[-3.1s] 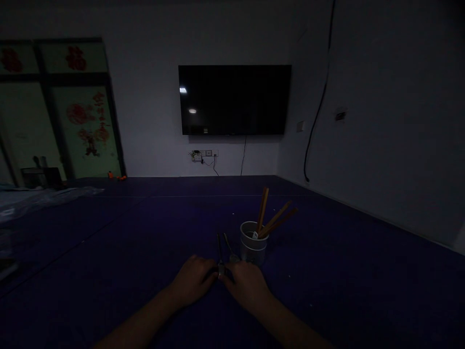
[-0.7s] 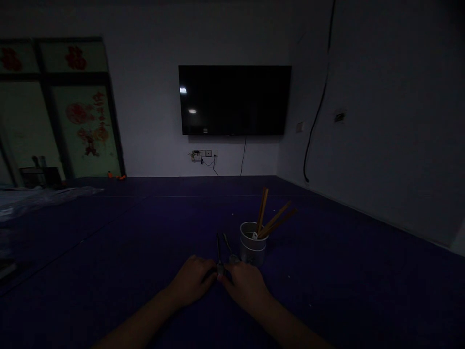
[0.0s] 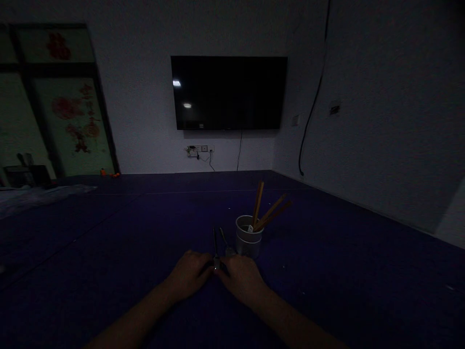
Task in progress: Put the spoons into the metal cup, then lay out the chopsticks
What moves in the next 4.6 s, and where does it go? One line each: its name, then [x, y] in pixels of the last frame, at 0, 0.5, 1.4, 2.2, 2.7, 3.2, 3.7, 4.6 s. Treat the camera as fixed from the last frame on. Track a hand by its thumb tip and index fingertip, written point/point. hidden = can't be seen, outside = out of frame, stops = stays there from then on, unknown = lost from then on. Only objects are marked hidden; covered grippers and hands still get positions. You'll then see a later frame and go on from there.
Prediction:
metal spoon: [217, 254] [216, 254] [216, 254] [215, 255] [213, 243] [211, 251] [243, 249] [254, 226]
left hand: [212, 268]/[211, 271] [212, 267]/[211, 270] [217, 278]/[211, 270] [217, 276]/[214, 274] [218, 272]/[211, 273] [209, 262]/[213, 266] [209, 252]/[209, 237] [211, 259]/[214, 260]
right hand: [217, 268]/[219, 268] [216, 269]/[219, 269] [217, 259]/[221, 272] [219, 268]/[217, 268] [218, 263]/[216, 267] [213, 261]/[212, 254] [241, 249]/[232, 257] [259, 219]/[253, 226]

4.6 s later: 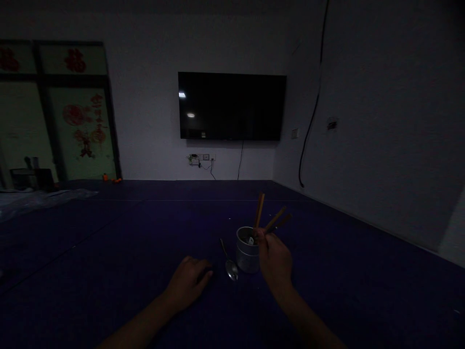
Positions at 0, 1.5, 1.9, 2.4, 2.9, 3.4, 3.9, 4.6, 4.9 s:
left hand: [211, 271]/[213, 272] [212, 276]/[213, 281] [212, 277]/[213, 283] [213, 280]/[212, 288] [214, 280]/[209, 288] [213, 280]/[213, 286] stops
right hand: [259, 232]/[253, 238] [252, 234]/[252, 248] [259, 231]/[263, 223] [262, 249]/[270, 229] [218, 278]/[219, 267] [227, 278]/[228, 272] [229, 274]/[229, 267] [227, 274]/[228, 271] [226, 274]/[226, 270]

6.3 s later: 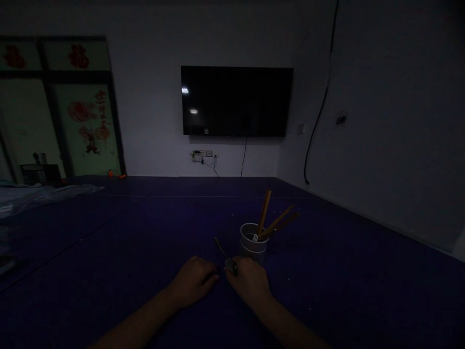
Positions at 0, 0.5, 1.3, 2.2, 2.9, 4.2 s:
metal spoon: [225, 256] [218, 255] [214, 258] [213, 260] stops

